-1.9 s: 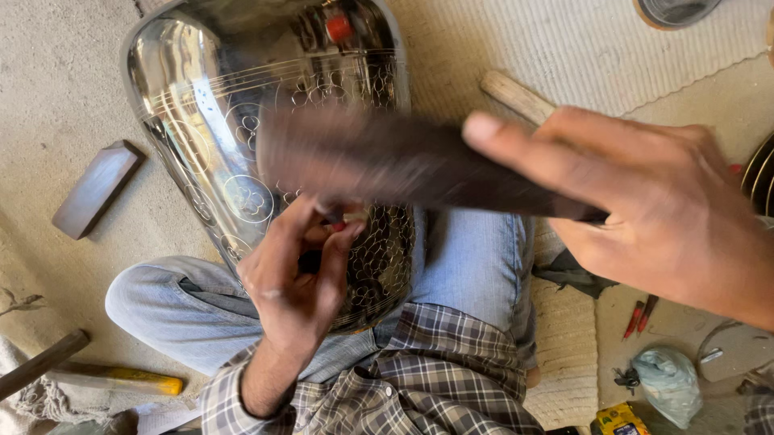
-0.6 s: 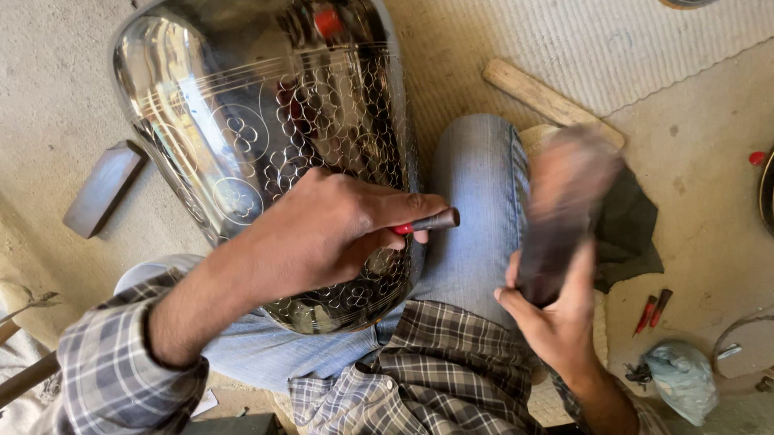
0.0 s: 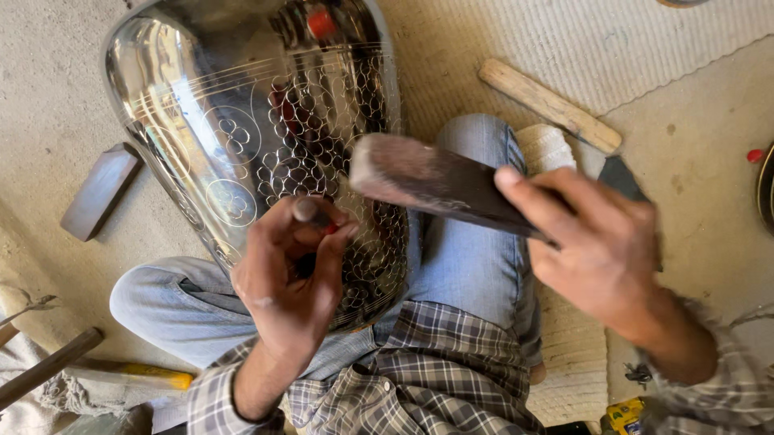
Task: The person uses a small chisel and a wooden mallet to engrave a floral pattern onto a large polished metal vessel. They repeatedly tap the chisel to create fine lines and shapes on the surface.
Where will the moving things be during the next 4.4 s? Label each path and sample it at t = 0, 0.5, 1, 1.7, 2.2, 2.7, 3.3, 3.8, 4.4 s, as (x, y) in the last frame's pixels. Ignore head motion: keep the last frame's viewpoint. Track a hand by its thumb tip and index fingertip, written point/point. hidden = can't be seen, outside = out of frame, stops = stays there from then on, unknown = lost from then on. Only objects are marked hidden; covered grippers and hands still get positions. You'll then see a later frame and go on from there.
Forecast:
small red and steel chisel: (318, 220) (372, 210) (425, 219) (427, 214) (421, 215) (372, 205) (292, 248) (337, 218) (377, 206)
dark wooden mallet: (450, 190) (471, 188) (504, 243) (523, 254) (503, 239) (486, 168) (394, 169) (439, 172) (495, 162)
left hand: (338, 218)/(306, 204) (371, 219)/(371, 190) (402, 227)/(444, 208) (402, 230)/(440, 205) (402, 216)/(433, 204) (363, 211)/(372, 181) (324, 240)/(263, 242) (347, 219)/(333, 202) (372, 222)/(376, 187)
right hand: (538, 206)/(510, 172) (546, 221)/(518, 162) (480, 307)/(519, 234) (485, 305)/(540, 249) (495, 279)/(512, 238) (520, 234)/(534, 157) (545, 179)/(473, 136) (537, 192)/(487, 123) (524, 237)/(541, 149)

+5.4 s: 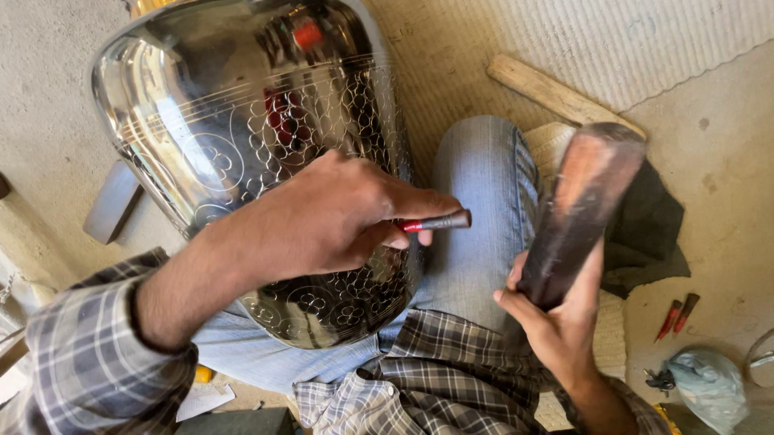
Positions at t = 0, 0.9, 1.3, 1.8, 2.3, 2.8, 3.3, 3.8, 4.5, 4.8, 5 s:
small red and steel chisel: (432, 222) (339, 236) (313, 251) (410, 199) (426, 216) (437, 226) (438, 233) (376, 189) (333, 197) (394, 192) (410, 203)
dark wooden mallet: (572, 230) (438, 190) (433, 206) (585, 203) (547, 228) (534, 244) (526, 250) (511, 159) (471, 152) (706, 219) (519, 204)
left hand: (411, 228)/(448, 213) (344, 223)/(335, 219) (342, 229)/(320, 236) (392, 209)/(421, 179) (403, 222)/(442, 204) (413, 226)/(470, 216) (402, 226)/(465, 227) (368, 192)/(382, 162) (349, 201)/(330, 172) (375, 207)/(403, 171) (374, 211)/(418, 189)
right hand: (505, 288)/(582, 222) (570, 204)/(484, 152) (598, 218)/(501, 202) (505, 275)/(534, 242) (505, 293)/(573, 240) (480, 303)/(560, 249) (486, 299)/(564, 247) (553, 236)/(574, 168) (568, 216)/(561, 126) (592, 242)/outside (522, 275)/(564, 211)

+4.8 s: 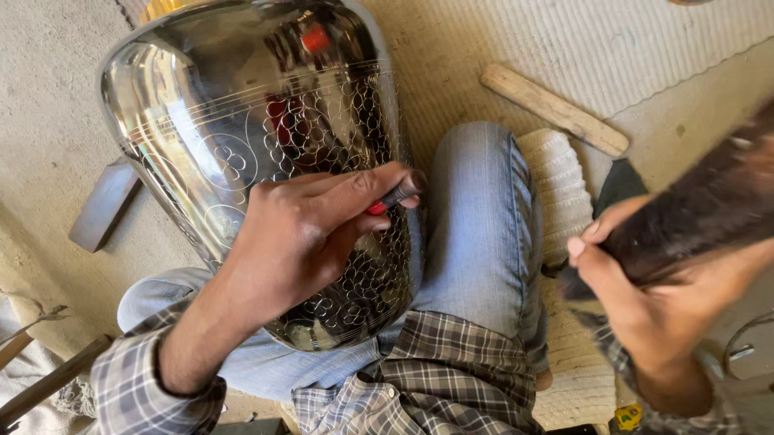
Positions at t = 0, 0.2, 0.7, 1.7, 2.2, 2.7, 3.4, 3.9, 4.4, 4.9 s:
small red and steel chisel: (394, 196) (409, 207) (426, 218) (347, 194) (262, 212) (290, 205) (364, 166) (412, 181) (430, 199) (402, 177)
dark wooden mallet: (689, 217) (512, 207) (513, 250) (483, 159) (419, 151) (404, 132) (482, 132) (584, 135) (602, 195) (497, 187)
left hand: (375, 210)/(404, 175) (374, 214)/(417, 192) (401, 235)/(452, 204) (348, 198)/(356, 175) (309, 211)/(253, 196) (326, 209)/(261, 196) (366, 189)/(354, 139) (387, 199)/(416, 156) (394, 203)/(452, 188) (384, 201)/(407, 151)
right hand: (584, 242)/(756, 179) (516, 276)/(555, 213) (482, 306)/(536, 246) (546, 215)/(558, 145) (536, 203)/(503, 110) (562, 174)/(527, 120) (567, 190)/(528, 106) (523, 232)/(598, 136) (513, 264)/(591, 197) (524, 233)/(545, 170)

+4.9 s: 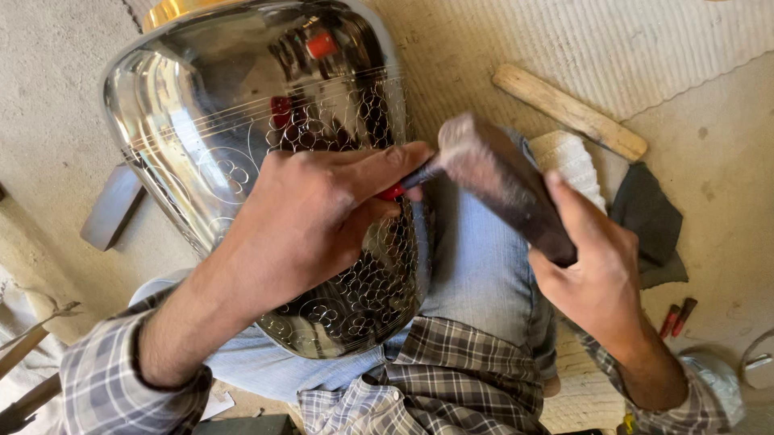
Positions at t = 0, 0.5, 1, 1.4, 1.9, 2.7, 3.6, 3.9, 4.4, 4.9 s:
small red and steel chisel: (410, 181) (385, 174) (327, 191) (313, 207) (327, 207) hidden (255, 253) (303, 168) (419, 186) (423, 207)
dark wooden mallet: (508, 190) (536, 116) (419, 109) (362, 94) (399, 132) (305, 139) (614, 188) (591, 221) (580, 228) (564, 211)
left hand: (392, 206)/(415, 156) (378, 193)/(384, 140) (333, 203)/(323, 164) (339, 208)/(309, 186) (339, 211)/(322, 172) (320, 227)/(292, 226) (279, 254)/(229, 229) (326, 191)/(291, 134) (398, 202)/(441, 166) (403, 227)/(453, 192)
right hand: (535, 236)/(558, 175) (530, 213)/(556, 115) (529, 179)/(524, 100) (532, 180)/(483, 90) (582, 177)/(510, 90) (555, 170)/(426, 147) (512, 267)/(541, 230) (511, 283)/(543, 240) (519, 279)/(565, 239) (528, 261)/(581, 214)

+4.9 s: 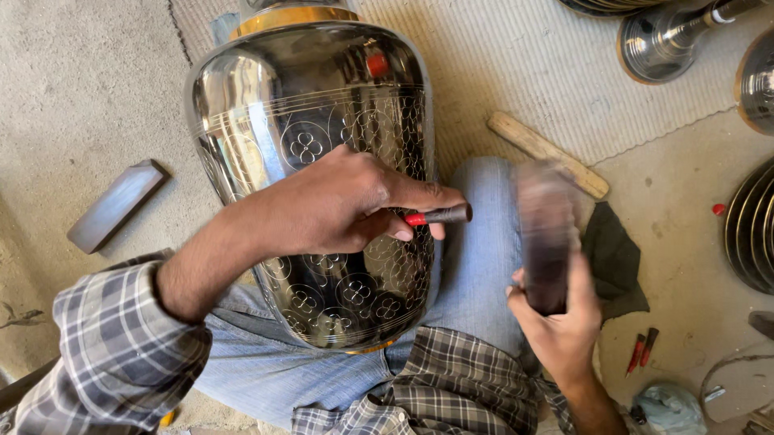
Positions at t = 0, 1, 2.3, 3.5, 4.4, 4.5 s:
small red and steel chisel: (435, 216) (343, 204) (419, 205) (333, 213) (366, 213) (377, 217)
dark wooden mallet: (545, 239) (433, 154) (575, 155) (450, 121) (660, 126) (462, 182)
left hand: (415, 234)/(463, 203) (356, 212)/(336, 172) (390, 221)/(426, 189) (345, 220)/(331, 187) (375, 226)/(369, 189) (383, 224)/(385, 187)
right hand: (514, 286)/(562, 239) (526, 185)/(465, 129) (532, 244)/(556, 169) (537, 199)/(496, 123) (610, 185)/(549, 132) (558, 222)/(542, 136)

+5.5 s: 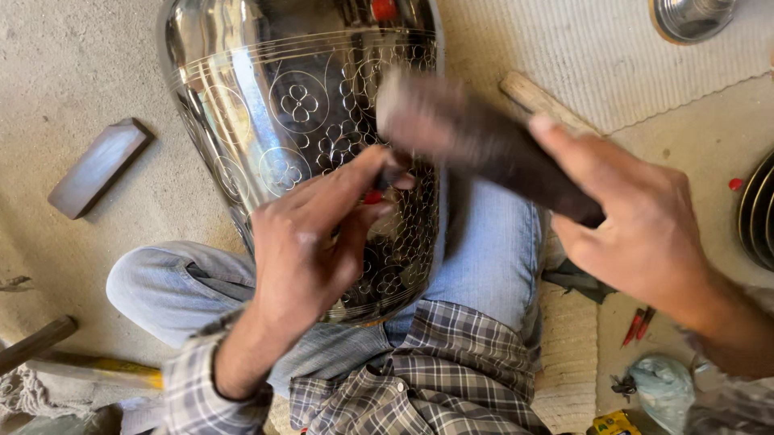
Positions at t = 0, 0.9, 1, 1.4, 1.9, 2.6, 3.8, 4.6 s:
small red and steel chisel: (380, 185) (320, 201) (336, 199) (387, 180) (430, 209) (345, 207) (357, 195) (445, 229)
dark wooden mallet: (490, 147) (394, 139) (418, 87) (489, 104) (545, 178) (412, 150) (432, 101) (507, 222)
left hand: (372, 193)/(386, 156) (345, 207)/(309, 189) (353, 202)/(325, 179) (389, 200)/(391, 159) (373, 217)/(435, 185) (348, 206)/(340, 178) (374, 203)/(366, 171) (408, 237)/(456, 214)
right hand: (553, 201)/(569, 114) (568, 134)/(452, 90) (580, 118)/(505, 34) (550, 199)/(560, 97) (526, 248)/(555, 177) (554, 167)/(475, 72) (579, 179)/(555, 94) (510, 273)/(549, 214)

